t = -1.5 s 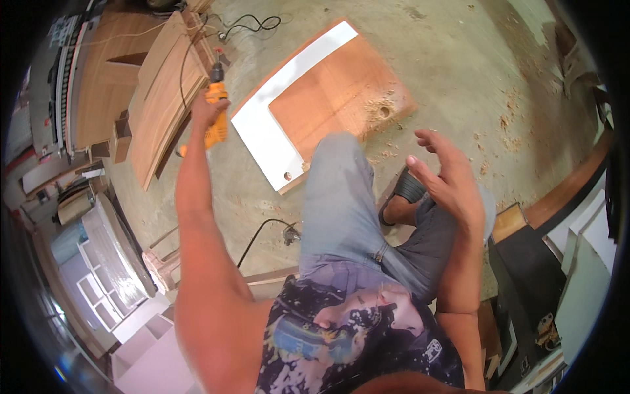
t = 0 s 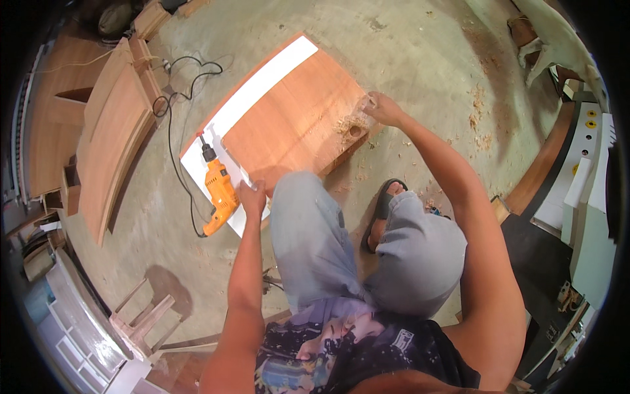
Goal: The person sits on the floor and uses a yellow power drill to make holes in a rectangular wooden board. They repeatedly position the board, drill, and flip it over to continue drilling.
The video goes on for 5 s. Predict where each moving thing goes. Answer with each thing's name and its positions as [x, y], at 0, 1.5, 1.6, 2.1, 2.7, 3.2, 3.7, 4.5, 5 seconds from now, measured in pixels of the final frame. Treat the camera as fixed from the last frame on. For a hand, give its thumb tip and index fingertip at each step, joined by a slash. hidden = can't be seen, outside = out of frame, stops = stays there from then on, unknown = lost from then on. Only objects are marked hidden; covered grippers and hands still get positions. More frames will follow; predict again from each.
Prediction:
yellow power drill: [219, 187] [219, 187] [219, 187] [219, 187] [219, 187] [219, 187] [221, 186] [273, 147] [332, 147]
brown rectangular wooden board: [296, 123] [527, 151] [537, 158] [511, 248] [491, 306] [486, 289] [498, 286] [488, 275] [488, 275]
left hand: [262, 179]/[245, 181] [533, 163]/[514, 153] [539, 175]/[519, 165] [456, 109]/[441, 93] [461, 284]/[465, 273] [468, 253]/[476, 237] [224, 171]/[195, 171] [271, 161]/[266, 145] [320, 176]/[318, 128]
right hand: [363, 108]/[367, 98] [483, 181]/[505, 168] [487, 172]/[506, 170] [511, 294]/[512, 291] [504, 341]/[509, 326] [523, 313]/[519, 301] [483, 262]/[483, 262] [295, 116]/[295, 127] [342, 125]/[332, 134]

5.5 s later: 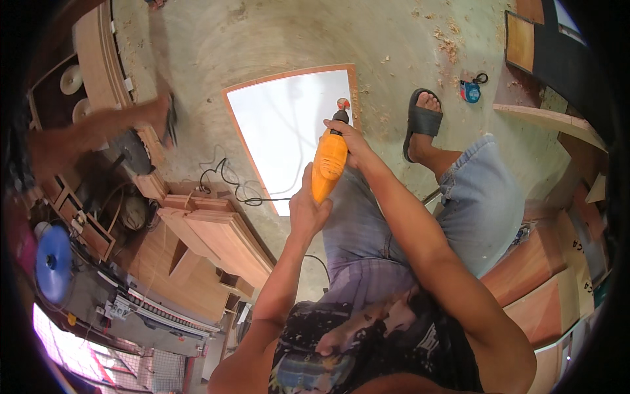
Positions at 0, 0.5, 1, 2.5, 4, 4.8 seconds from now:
yellow power drill: [330, 158] [332, 155] [330, 151] [338, 148] [340, 149] [341, 152]
left hand: [326, 201]/[309, 164] [325, 198]/[309, 159] [329, 187]/[313, 152] [344, 190]/[324, 166] [350, 189]/[329, 168] [350, 192]/[336, 176]
right hand: [325, 122]/[326, 129] [326, 119]/[327, 126] [324, 135]/[329, 123] [324, 158]/[328, 157] [328, 161]/[330, 160] [328, 165]/[329, 163]

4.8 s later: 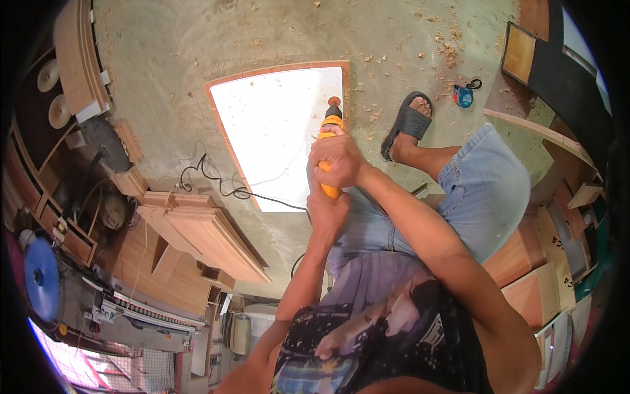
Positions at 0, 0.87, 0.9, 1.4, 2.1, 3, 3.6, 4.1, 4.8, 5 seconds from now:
yellow power drill: [330, 153] [329, 158] [330, 157] [329, 152] [327, 152] [327, 152] [259, 224] [309, 287] [316, 237] [320, 231]
left hand: [339, 193]/[324, 177] [342, 194]/[323, 175] [342, 192]/[323, 173] [342, 191]/[322, 171] [341, 189]/[323, 172] [340, 191]/[323, 173] [238, 244]/[271, 202] [296, 257]/[291, 241] [311, 211]/[308, 216] [312, 208]/[314, 214]
right hand: [318, 168]/[320, 167] [320, 170]/[320, 168] [320, 169]/[320, 167] [318, 166]/[320, 163] [316, 166]/[318, 164] [316, 167]/[318, 165] [276, 284]/[280, 275] [340, 277]/[334, 276] [429, 123]/[425, 105] [442, 103]/[434, 85]

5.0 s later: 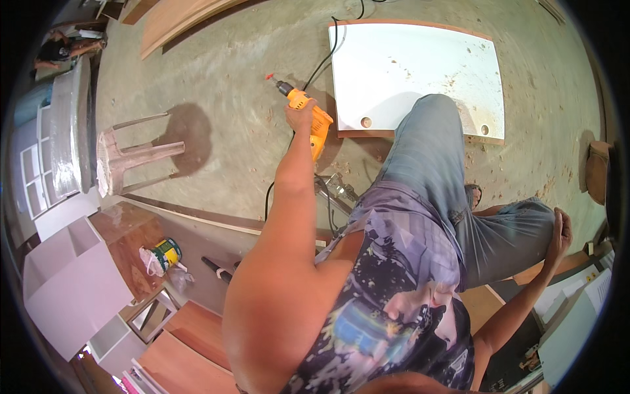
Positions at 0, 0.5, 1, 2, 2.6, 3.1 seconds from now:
yellow power drill: [309, 111] [292, 120] stops
metal cabinet hinges: [339, 187] [339, 187] [354, 193] [404, 113] [499, 145] [504, 141]
left hand: [314, 101]/[293, 104] [287, 103]/[273, 119] [350, 179]/[353, 172] [367, 104]/[367, 88] [473, 151]/[479, 153] [476, 149]/[487, 149]
right hand: [560, 216]/[557, 211] [567, 220]/[563, 214] [567, 218]/[563, 212] [565, 210]/[559, 204] [493, 165]/[490, 166] [486, 128]/[487, 130]

